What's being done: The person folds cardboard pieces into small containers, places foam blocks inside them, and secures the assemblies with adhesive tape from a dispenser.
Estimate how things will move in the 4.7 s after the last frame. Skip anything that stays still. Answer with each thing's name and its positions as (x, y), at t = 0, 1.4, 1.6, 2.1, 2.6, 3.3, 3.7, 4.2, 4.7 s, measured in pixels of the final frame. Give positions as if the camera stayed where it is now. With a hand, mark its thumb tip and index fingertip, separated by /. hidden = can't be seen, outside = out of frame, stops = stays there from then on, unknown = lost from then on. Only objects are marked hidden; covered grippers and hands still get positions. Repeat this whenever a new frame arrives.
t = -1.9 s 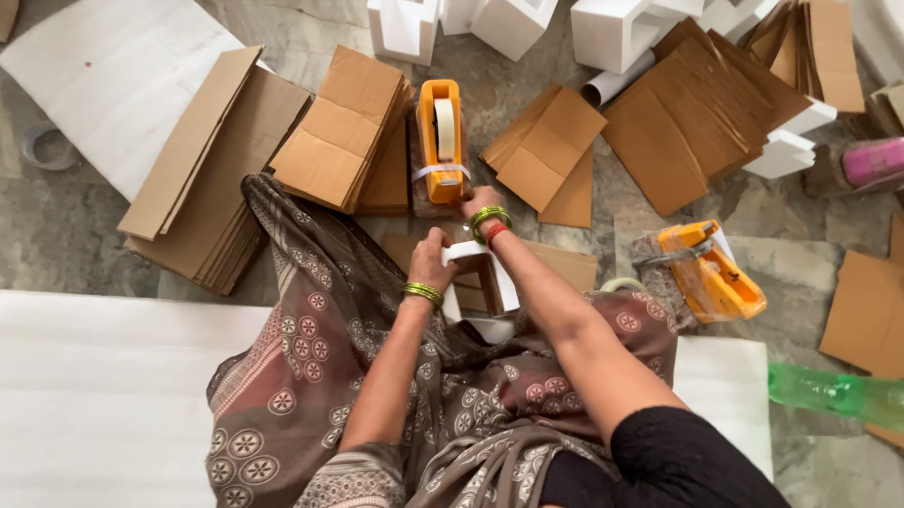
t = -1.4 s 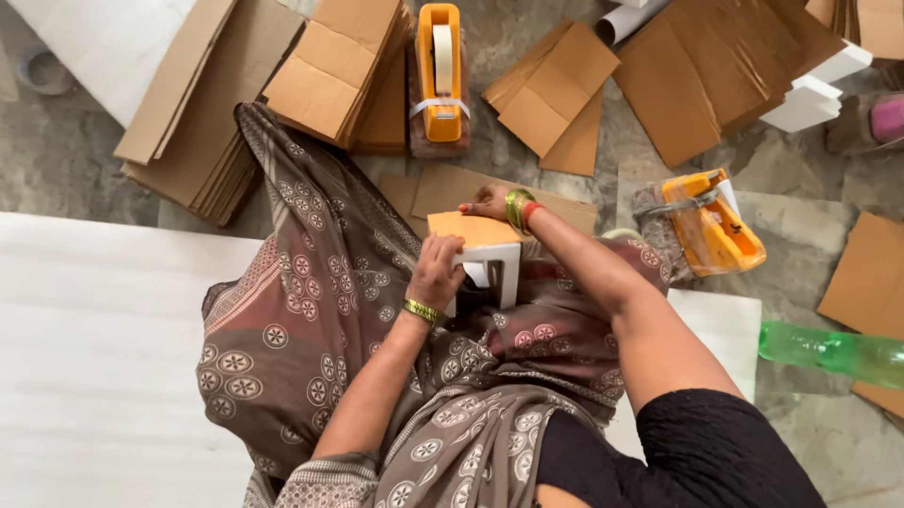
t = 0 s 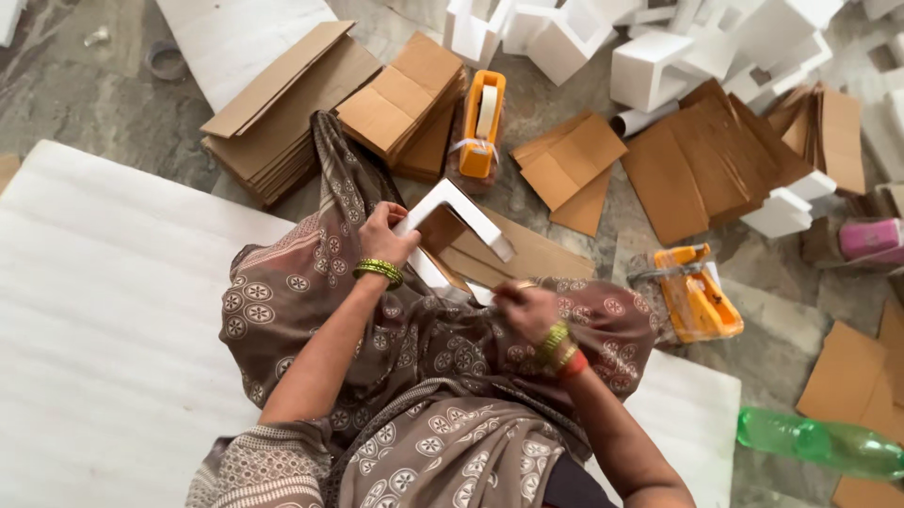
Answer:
white U-shaped foam block: (476, 28) (476, 28) (476, 28) outside outside (521, 216) (524, 219) (515, 217) (453, 207)
long brown cardboard strip: (525, 253) (525, 253) (525, 253) (525, 253) (525, 253) (525, 253) (525, 253) (460, 235) (418, 231)
left hand: (415, 231)/(405, 214) (361, 205)/(363, 196) (387, 240)/(390, 231) (398, 291)/(407, 273) (392, 302)/(405, 280) (390, 305)/(387, 303) (425, 232)/(408, 208) (427, 226)/(412, 218) (381, 229)/(377, 226)
right hand: (494, 302)/(497, 289) (518, 195)/(512, 177) (530, 148)/(519, 131) (476, 31)/(482, 40) (533, 82)/(538, 72) (547, 248)/(579, 211) (541, 249)/(570, 229) (537, 253)/(563, 232) (480, 240)/(502, 219)

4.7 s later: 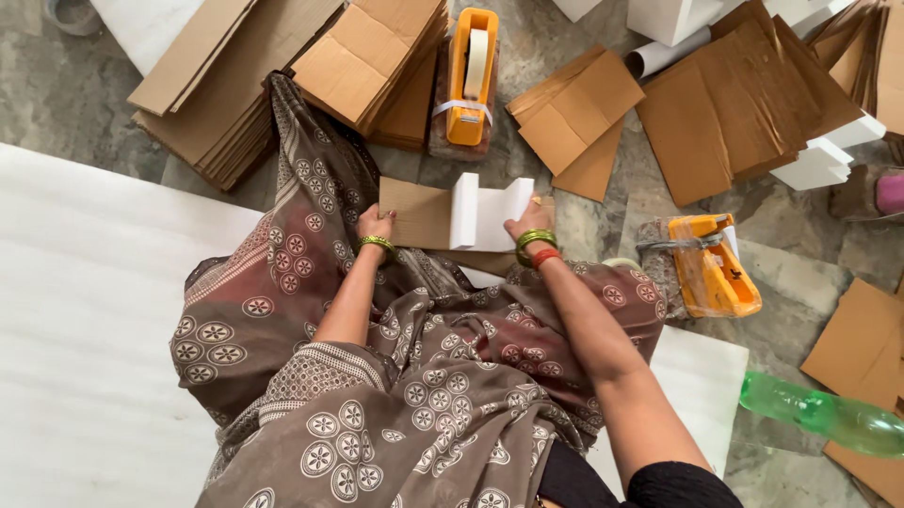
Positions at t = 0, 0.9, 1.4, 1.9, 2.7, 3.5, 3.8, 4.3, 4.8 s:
white U-shaped foam block: (489, 214) (459, 207) (458, 207) (467, 224) (477, 208) (479, 199) (478, 190) (477, 195) (477, 197)
long brown cardboard strip: (438, 216) (508, 218) (495, 230) (490, 236) hidden hidden hidden hidden hidden
creased tan cardboard piece: (581, 113) (581, 113) (581, 113) (581, 113) (577, 108) (584, 97) (581, 101) (554, 139) (552, 145)
small stack of tan cardboard pieces: (544, 93) (544, 93) (544, 93) (544, 93) (546, 91) (565, 71) (569, 64) (532, 129) (555, 148)
left hand: (394, 213)/(390, 208) (433, 211)/(406, 191) (429, 212)/(402, 191) (427, 214)/(419, 183) (454, 205)/(453, 182) stops
right hand: (507, 221)/(532, 195) (526, 205)/(530, 213) (490, 216)/(496, 211) (482, 237)/(468, 212) (546, 140)/(590, 139) (498, 134)/(516, 89) (505, 118)/(504, 102) (532, 197)/(536, 185) (525, 189)/(556, 134)

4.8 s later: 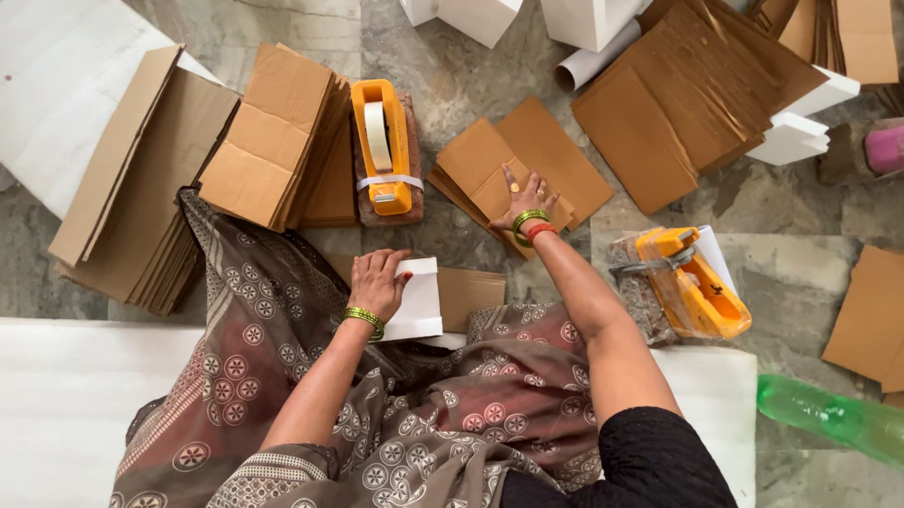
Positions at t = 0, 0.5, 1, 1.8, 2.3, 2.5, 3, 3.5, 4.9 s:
white U-shaped foam block: (412, 299) (410, 297) (408, 304) (395, 320) (428, 301) (425, 301) (420, 299) (415, 301) (418, 292)
creased tan cardboard piece: (501, 183) (510, 173) (439, 259) (431, 284) (425, 304) (423, 304) (420, 301) (414, 305) (414, 295)
right hand: (490, 228)/(506, 164) (504, 213)/(532, 148) (433, 300)/(459, 229) (443, 294)/(454, 276) (436, 298)/(444, 289) (433, 291)/(440, 286) (446, 286)/(450, 282) (458, 251)/(463, 243) (443, 269)/(445, 272)

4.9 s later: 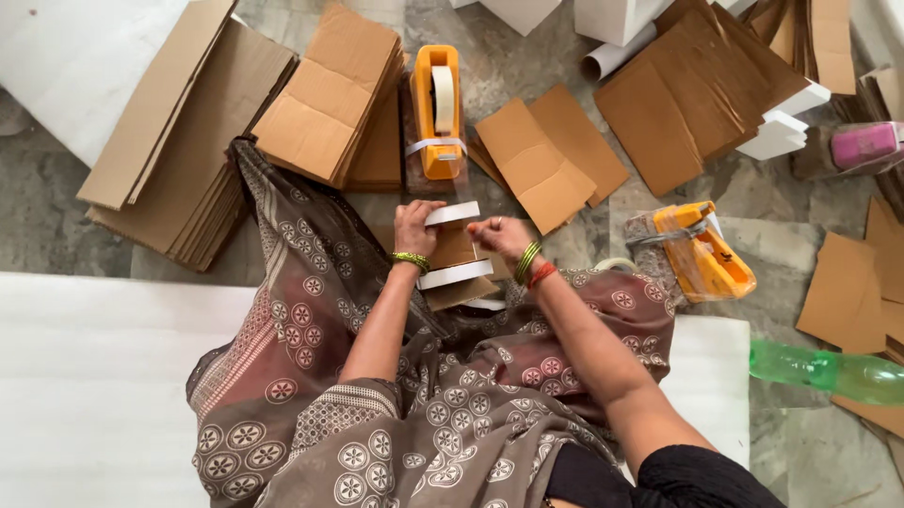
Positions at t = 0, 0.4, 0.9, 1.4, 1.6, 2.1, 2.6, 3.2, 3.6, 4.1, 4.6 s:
white U-shaped foam block: (452, 246) (455, 247) (455, 256) (452, 262) (460, 265) (477, 257) (483, 246) (473, 244) (480, 250) (480, 253) (482, 259)
creased tan cardboard piece: (452, 246) (454, 248) (455, 256) (453, 261) (460, 265) (471, 257) (469, 253) (463, 254) (477, 250) (480, 250) (481, 257)
left hand: (429, 226)/(443, 204) (429, 232)/(445, 207) (425, 237)/(448, 214) (430, 241)/(452, 223) (431, 248)/(446, 227) (444, 233)/(452, 216) (450, 229)/(459, 207) (462, 227)/(455, 208) (460, 229)/(456, 211) (457, 229)/(444, 217) (455, 239)/(459, 219)
right hand: (473, 226)/(474, 230) (459, 236)/(469, 232) (478, 206)/(480, 194) (448, 192)/(449, 198) (450, 234)/(455, 232) (445, 138)/(458, 148) (468, 237)/(467, 241) (463, 231)/(464, 226) (462, 187)/(469, 185) (453, 211)/(459, 197) (482, 214)/(484, 199)

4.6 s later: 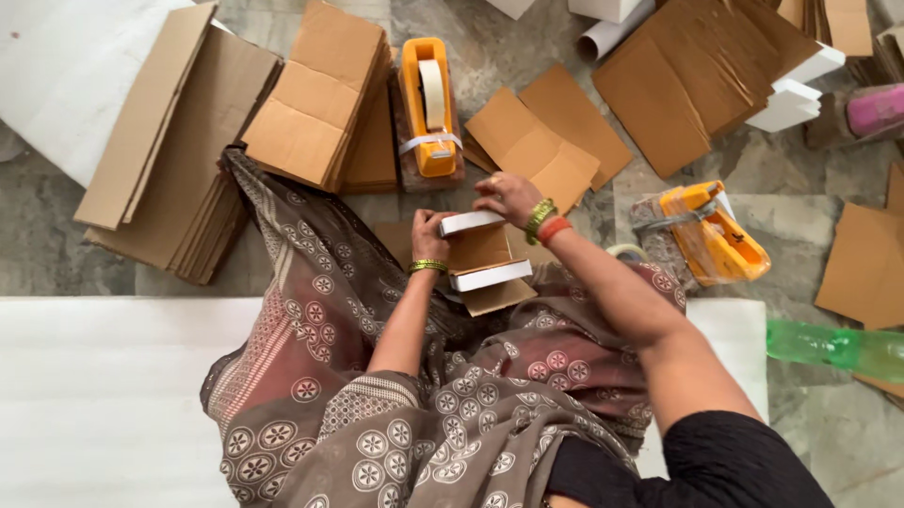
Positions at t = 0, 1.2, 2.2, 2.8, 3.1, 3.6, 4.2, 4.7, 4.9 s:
white U-shaped foam block: (480, 251) (481, 244) (468, 291) (472, 302) (473, 300) (489, 322) (488, 329) (486, 300) (477, 281)
long brown cardboard strip: hidden hidden (455, 252) (465, 263) (467, 259) (482, 262) (483, 278) (479, 256) (470, 235)
creased tan cardboard piece: (479, 250) (483, 241) (472, 305) (474, 320) (476, 319) (488, 346) (487, 352) (488, 320) (480, 295)
left hand: (452, 233)/(454, 213) (480, 258)/(446, 267) (443, 297)/(459, 268) (454, 305)/(468, 273) (472, 310)/(457, 258) (470, 293)/(440, 247) (470, 297)/(460, 268) (466, 279)/(464, 252) (462, 280)/(462, 240)
right hand: (477, 206)/(479, 191) (515, 225)/(513, 202) (491, 215)/(470, 209) (483, 261)/(472, 224) (483, 255)/(477, 227) (496, 264)/(479, 248) (492, 246)/(466, 250) (492, 246)/(482, 234) (482, 236)/(474, 219)

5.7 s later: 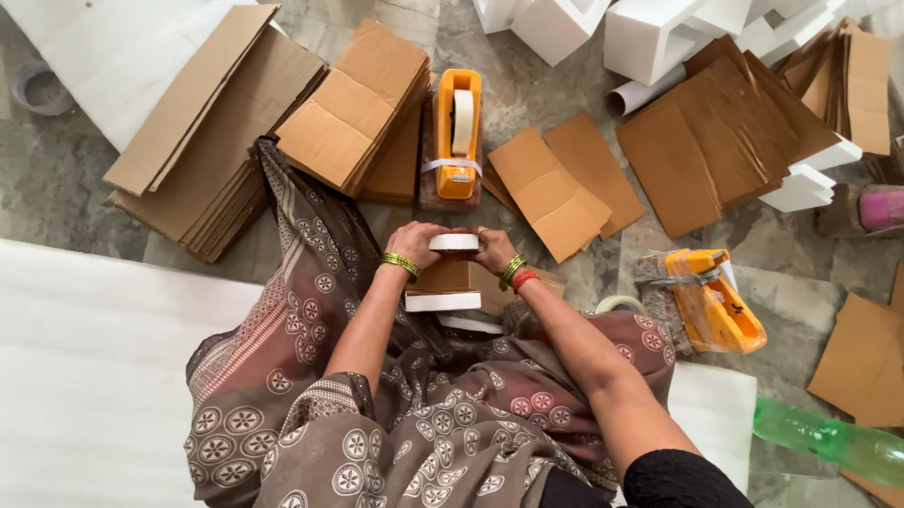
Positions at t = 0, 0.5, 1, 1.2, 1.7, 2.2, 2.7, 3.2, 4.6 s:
white U-shaped foam block: (446, 272) (448, 269) (450, 264) (454, 264) (456, 268) (452, 276) (457, 274) (460, 271) (481, 265)
creased tan cardboard piece: (444, 274) (445, 271) (447, 265) (450, 265) (454, 272) (451, 276) (454, 274) (458, 273) (470, 271)
left hand: (433, 250)/(447, 229) (441, 246)/(457, 227) (444, 244)/(459, 225) (444, 240)/(460, 224) (442, 244)/(461, 226) (440, 247)/(461, 231) (452, 249)/(466, 233) (440, 250)/(447, 228) (458, 243)/(475, 222)
right hand: (458, 256)/(456, 232) (473, 160)/(478, 169) (474, 202)/(474, 206) (481, 254)/(480, 255) (474, 251)/(490, 245) (489, 206)/(487, 208) (465, 208)/(466, 210) (480, 222)/(494, 221) (480, 257)/(477, 247)

